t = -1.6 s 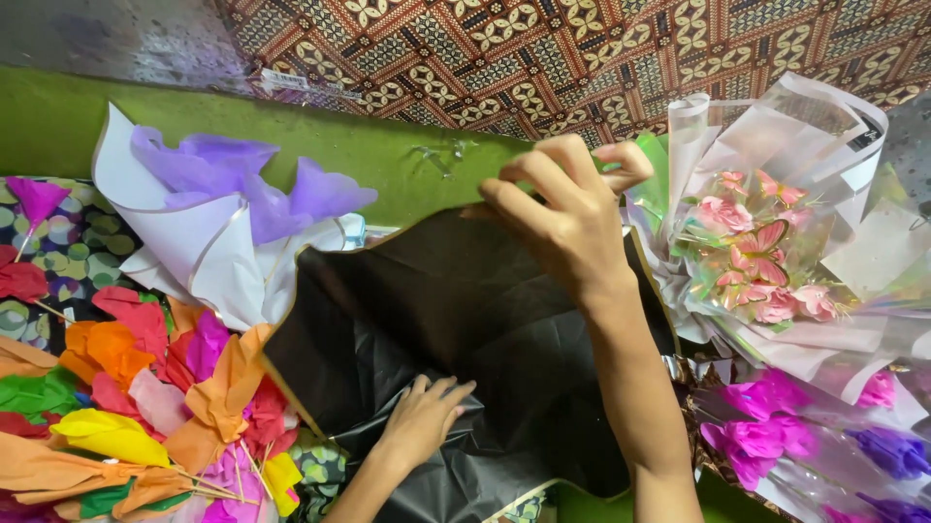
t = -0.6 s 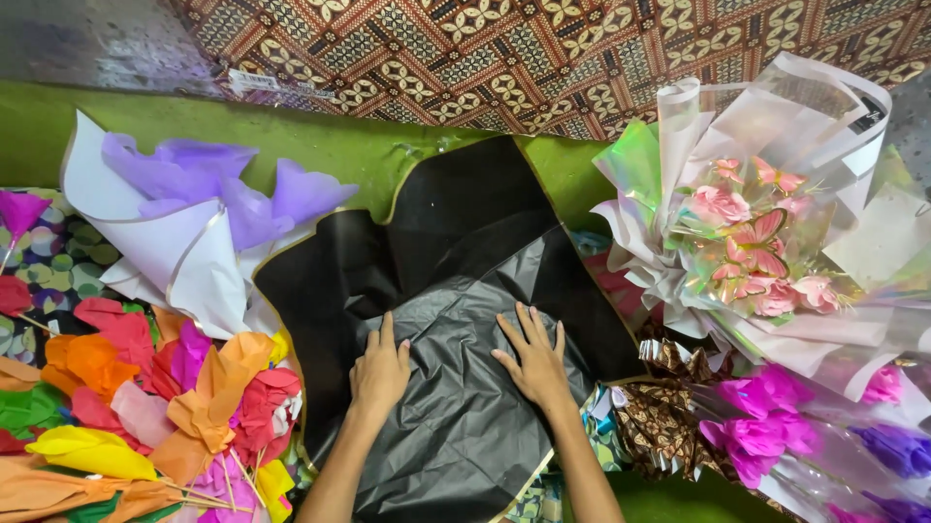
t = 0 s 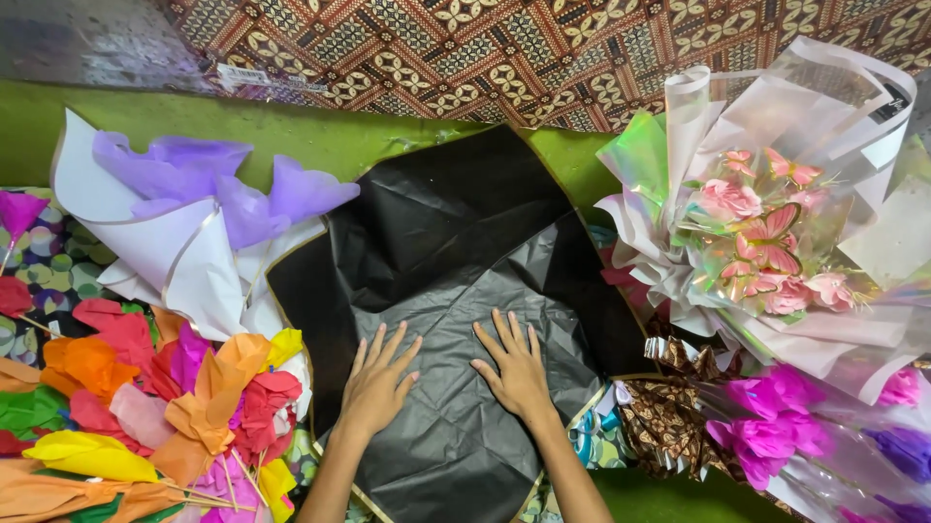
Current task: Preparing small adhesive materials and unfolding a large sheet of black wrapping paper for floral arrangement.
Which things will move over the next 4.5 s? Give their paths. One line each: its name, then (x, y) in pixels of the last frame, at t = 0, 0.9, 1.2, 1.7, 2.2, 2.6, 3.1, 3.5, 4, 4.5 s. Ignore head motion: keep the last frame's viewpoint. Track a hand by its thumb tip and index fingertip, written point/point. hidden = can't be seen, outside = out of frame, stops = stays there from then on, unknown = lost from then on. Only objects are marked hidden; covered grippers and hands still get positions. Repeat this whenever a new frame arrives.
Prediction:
black wrapping paper with gold trim: (451, 320) (459, 302) (464, 293) (464, 290) (467, 289) (462, 290) stops
left hand: (415, 372)/(420, 337) (386, 419)/(382, 423) (381, 388)/(371, 393) (361, 385)/(351, 381) (354, 390)/(353, 386) (357, 389)/(356, 382) (358, 382)/(355, 376) (439, 394)/(436, 368) (435, 392)/(432, 364) (429, 388)/(428, 362)
right hand: (472, 360)/(473, 324) (549, 419)/(513, 375) (539, 410)/(537, 399) (549, 392)/(552, 402) (563, 388)/(568, 398) (535, 375)/(551, 395) (528, 370)/(548, 391) (530, 368)/(547, 385) (518, 370)/(532, 357) (568, 378)/(602, 378)

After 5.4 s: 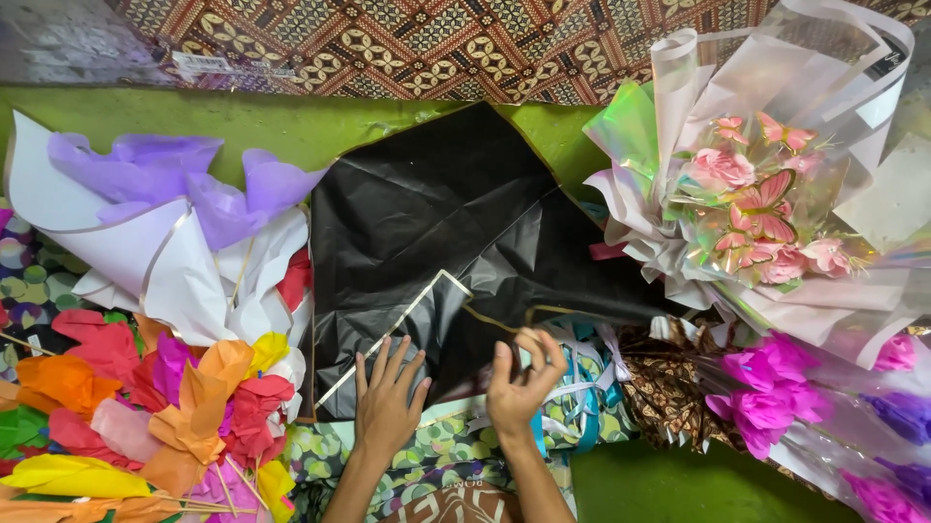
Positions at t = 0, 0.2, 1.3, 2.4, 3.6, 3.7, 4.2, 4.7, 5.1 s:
black wrapping paper with gold trim: (451, 269) (448, 261) (422, 241) (420, 246) stops
roll of white tape: hidden hidden (512, 257) (473, 344) stops
black-handled scissors: hidden hidden hidden hidden (562, 306) (583, 315) (605, 320) (627, 353) (479, 385)
left hand: (427, 380)/(424, 353) (436, 404)/(419, 363) (398, 376)/(406, 368) (401, 376)/(407, 372) (404, 376)/(407, 384) (404, 376)/(406, 389) (403, 375)/(406, 382) (418, 406)/(415, 376) (389, 382)/(406, 348)
right hand: (503, 346)/(539, 335) (429, 326)/(441, 306) (504, 270)/(502, 254) (544, 314)/(543, 315) (568, 328)/(586, 326) (576, 329)/(593, 325) (582, 336)/(592, 315) (574, 359)/(579, 344) (496, 376)/(492, 365)

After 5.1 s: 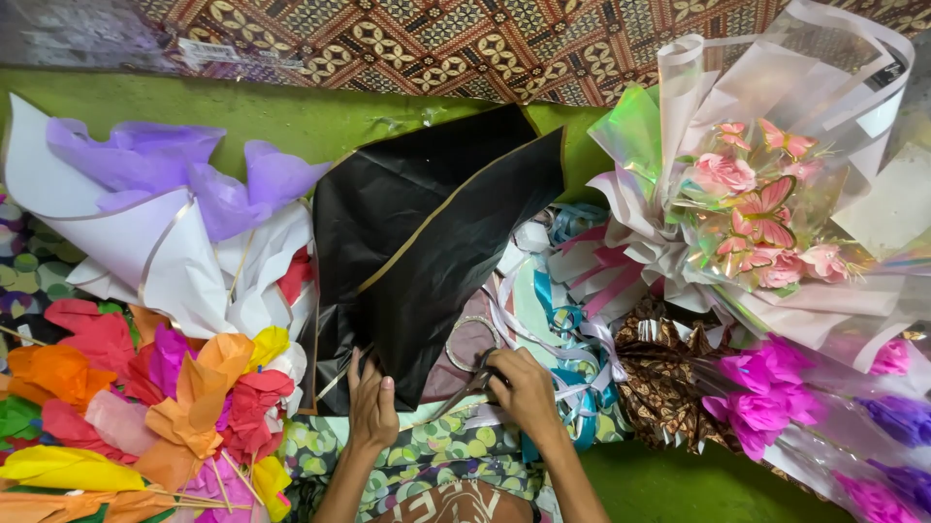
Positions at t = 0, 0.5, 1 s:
black wrapping paper with gold trim: (422, 250) (433, 259) (453, 266)
roll of white tape: (473, 344) (510, 405) (493, 362)
black-handled scissors: (474, 385) (530, 430) (536, 419)
left hand: (385, 380)/(402, 347) (426, 378)/(425, 354) (449, 379)/(421, 349)
right hand: (491, 376)/(488, 365) (533, 435)/(530, 429) (497, 402)/(511, 395)

